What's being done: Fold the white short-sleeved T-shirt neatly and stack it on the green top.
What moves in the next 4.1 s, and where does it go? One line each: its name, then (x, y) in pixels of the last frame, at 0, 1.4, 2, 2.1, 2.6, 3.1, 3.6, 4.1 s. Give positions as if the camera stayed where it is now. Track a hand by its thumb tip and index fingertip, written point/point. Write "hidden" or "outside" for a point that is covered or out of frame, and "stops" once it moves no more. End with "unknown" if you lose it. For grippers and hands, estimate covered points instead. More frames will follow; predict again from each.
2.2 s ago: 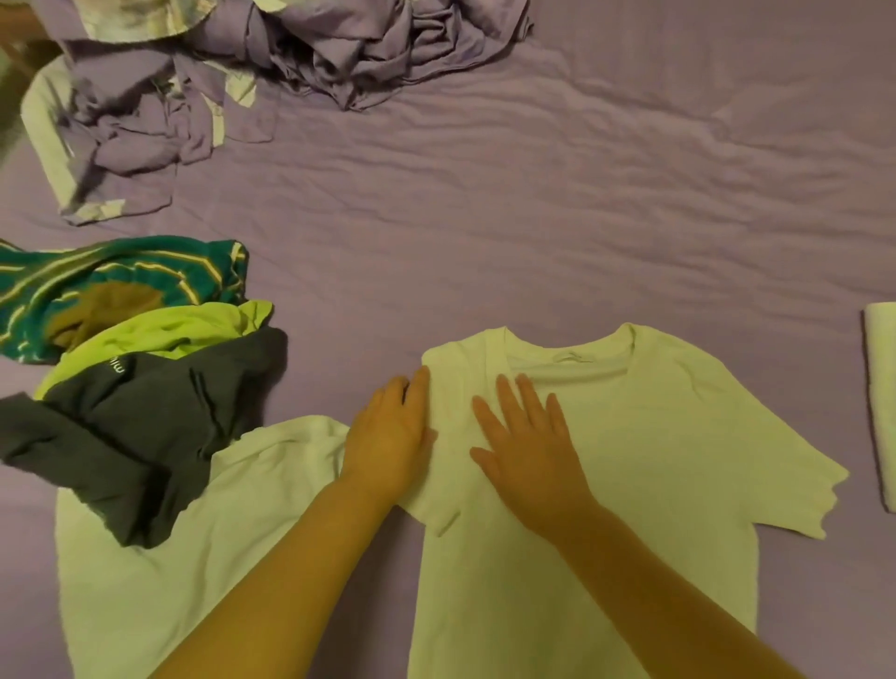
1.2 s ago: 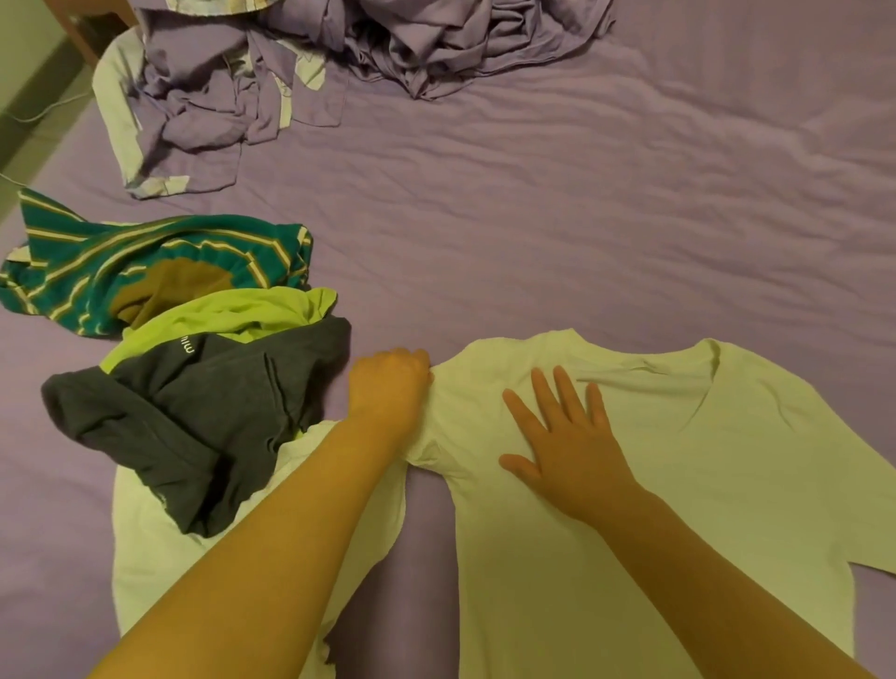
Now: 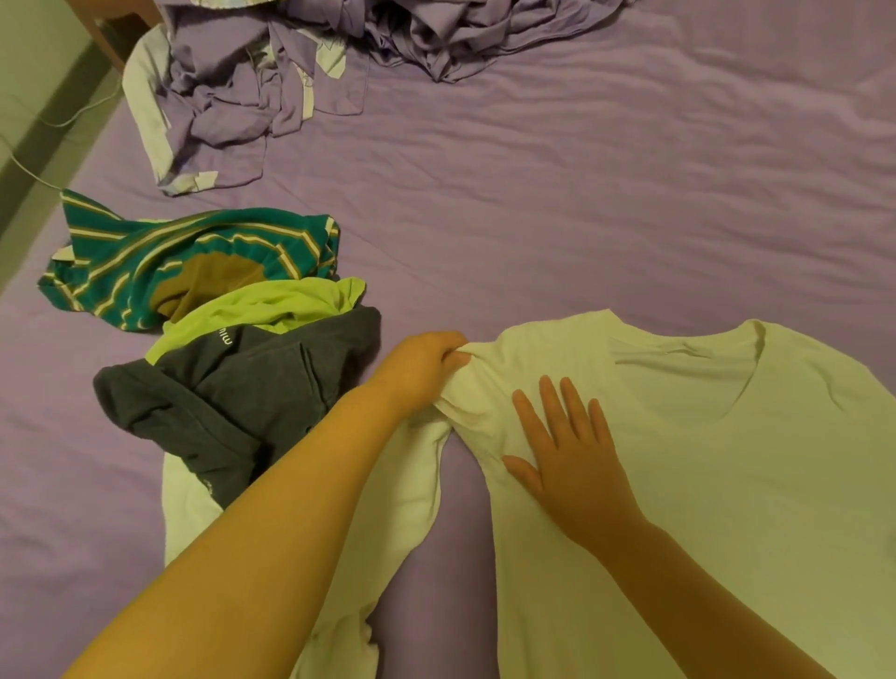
white short-sleeved T-shirt: (700, 560) (709, 628) (710, 656) (708, 662) outside (692, 663) (691, 664) outside
left hand: (461, 349)/(464, 358) (509, 635)/(510, 571) outside outside outside outside outside outside
right hand: (507, 437)/(529, 408) outside/(559, 629) outside outside outside outside outside outside

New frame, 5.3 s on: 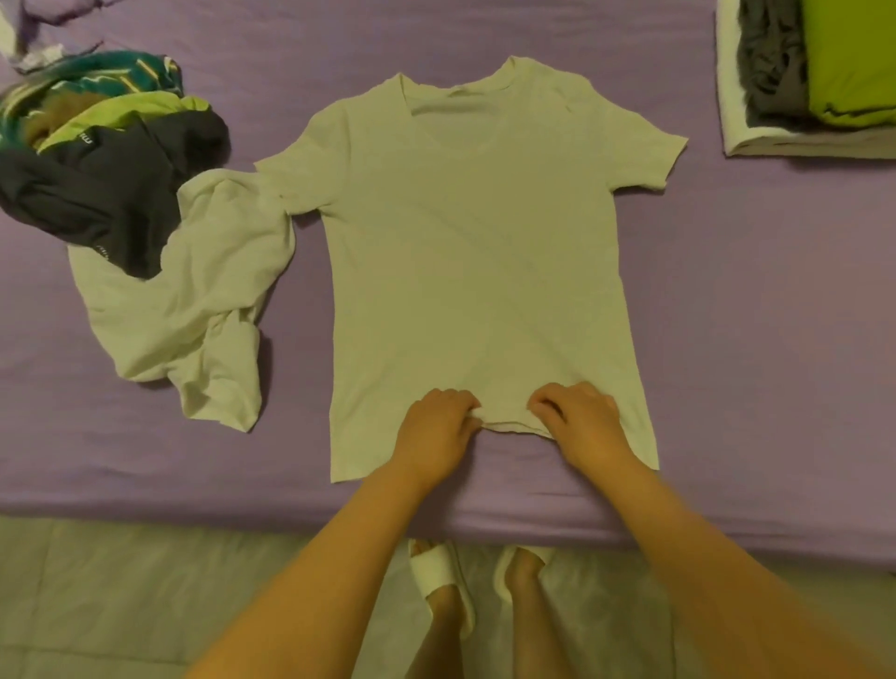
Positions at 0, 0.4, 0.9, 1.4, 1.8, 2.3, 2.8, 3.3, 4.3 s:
white short-sleeved T-shirt: (476, 266) (474, 256) (478, 267) (478, 269) (463, 277) (475, 262) (495, 240) (502, 219) (473, 243)
left hand: (475, 412)/(475, 405) (499, 417)/(479, 402) (490, 425)/(486, 439) (528, 296)/(540, 262) (554, 214)/(558, 171) (600, 166)/(592, 98) (607, 149)/(591, 73) (561, 66)/(585, 101) (440, 174)/(444, 149)
right hand: (532, 397)/(527, 402) (517, 401)/(509, 398) (545, 417)/(524, 422) (569, 307)/(579, 269) (593, 206)/(608, 188) (618, 138)/(641, 122) (639, 132)/(666, 88) (602, 72)/(617, 62) (497, 159)/(519, 137)

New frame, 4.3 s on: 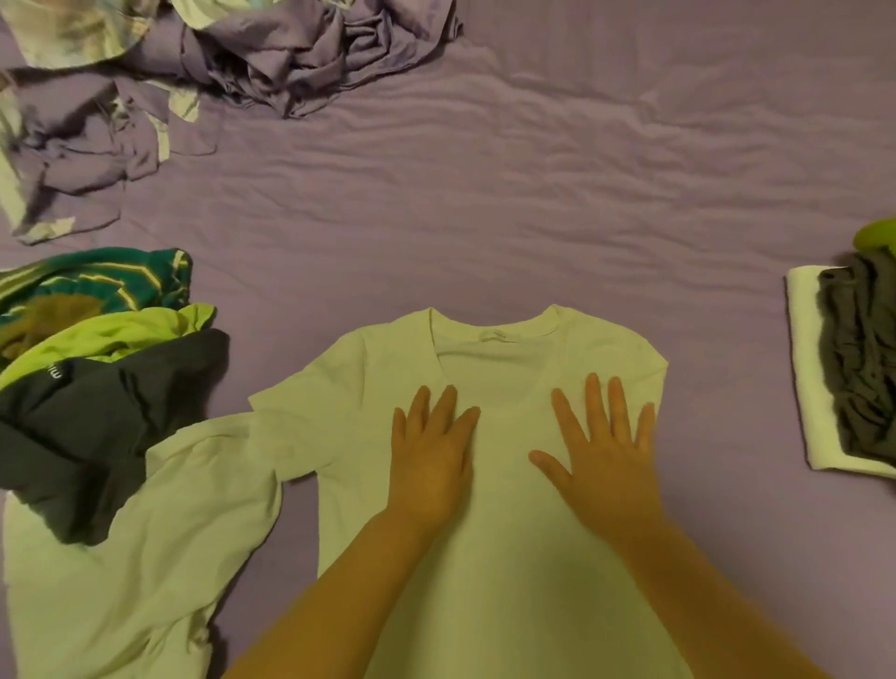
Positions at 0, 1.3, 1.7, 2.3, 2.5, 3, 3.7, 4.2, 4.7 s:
white short-sleeved T-shirt: (497, 553) (481, 552) (483, 566) (490, 607) (493, 614) (495, 614) (481, 513) (486, 478) (494, 444)
left hand: (463, 439)/(470, 400) (359, 393)/(371, 374) (412, 451)/(388, 392) outside outside outside (408, 475)/(404, 468) (390, 384)/(385, 409) (447, 369)/(416, 315)
right hand: (534, 445)/(559, 398) (395, 472)/(420, 446) (427, 516)/(438, 453) outside outside outside (528, 476)/(534, 448) (551, 397)/(579, 413) (553, 356)/(561, 321)

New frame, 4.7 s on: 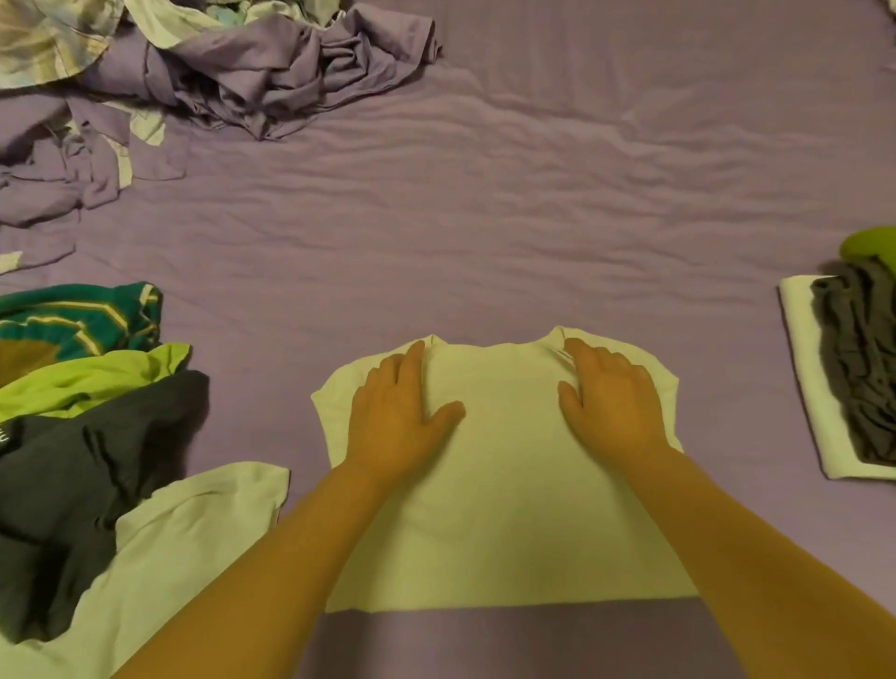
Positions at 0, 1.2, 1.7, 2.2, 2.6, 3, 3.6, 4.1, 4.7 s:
white short-sleeved T-shirt: (507, 476) (506, 470) (490, 472) (431, 476) (405, 480) (407, 487) (774, 449) outside outside
left hand: (456, 400)/(419, 344) (577, 473)/(558, 411) (568, 402)/(574, 398) (402, 436)/(393, 406) (360, 449)/(307, 423) (365, 423)/(362, 420) (694, 350)/(674, 344) outside outside
right hand: (564, 380)/(569, 343) (635, 426)/(674, 390) (574, 441)/(597, 379) (475, 461)/(461, 421) (464, 456)/(498, 425) (453, 446)/(458, 430) (828, 391)/(822, 341) outside outside

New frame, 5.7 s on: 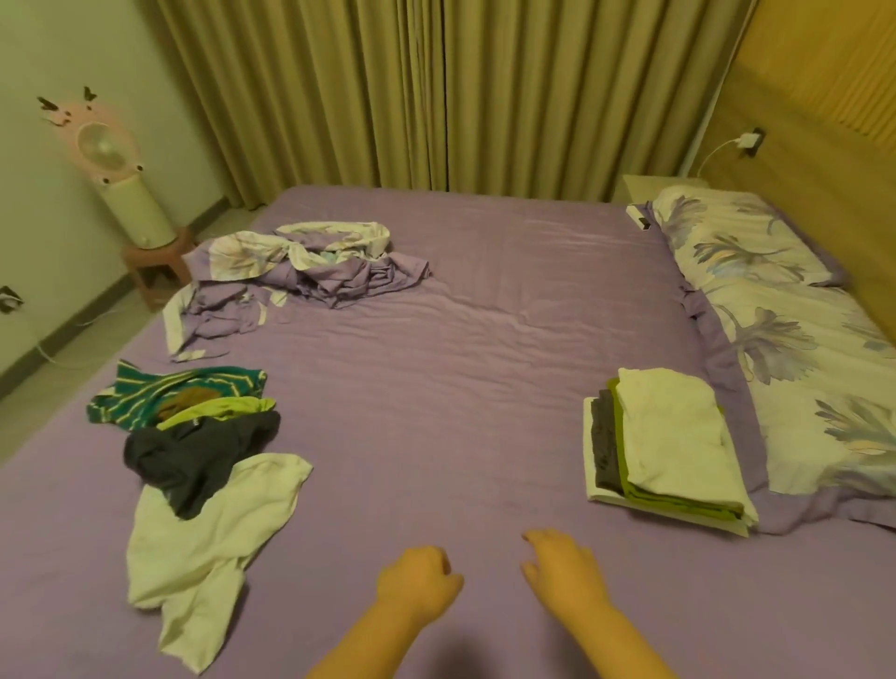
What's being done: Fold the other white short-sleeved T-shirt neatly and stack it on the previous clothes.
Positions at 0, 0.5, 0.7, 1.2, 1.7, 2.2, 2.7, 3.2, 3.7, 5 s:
white short-sleeved T-shirt: (203, 546) (203, 546) (203, 546) (203, 546) (237, 548) (235, 499) (234, 289) (160, 165) (181, 173) (162, 245)
left hand: (457, 570)/(445, 568) outside outside (111, 624)/(118, 627) (190, 560)/(189, 548) (179, 418)/(161, 436) (85, 115)/(72, 153) outside outside outside
right hand: (521, 551)/(518, 523) (188, 673)/(214, 615) outside/(166, 643) (191, 610)/(214, 585) (212, 581)/(228, 574) (243, 446)/(246, 452) (177, 95)/(186, 107) outside outside outside

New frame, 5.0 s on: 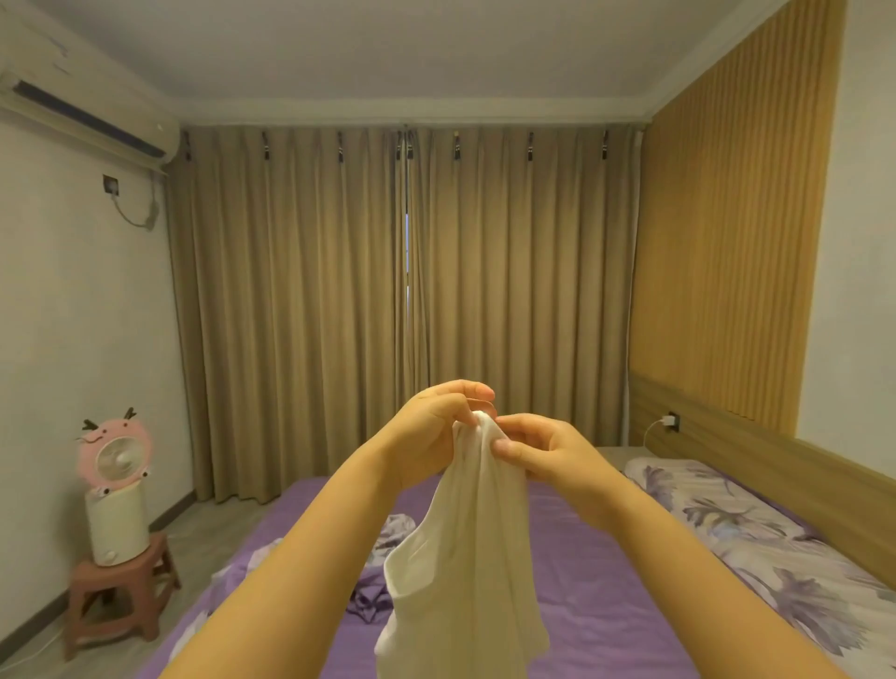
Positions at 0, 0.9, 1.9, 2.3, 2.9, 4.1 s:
white short-sleeved T-shirt: (469, 588) (474, 607) (483, 593) (484, 617) (500, 619) (532, 622)
left hand: (470, 426)/(495, 401) (462, 443)/(463, 454) (468, 405)/(488, 430) (483, 457)/(472, 476) (449, 455)/(453, 444) (421, 425)/(425, 440)
right hand: (489, 441)/(478, 429) (483, 442)/(470, 454) (483, 404)/(471, 408) (483, 444)/(481, 403) (515, 445)/(505, 441) (559, 485)/(554, 415)

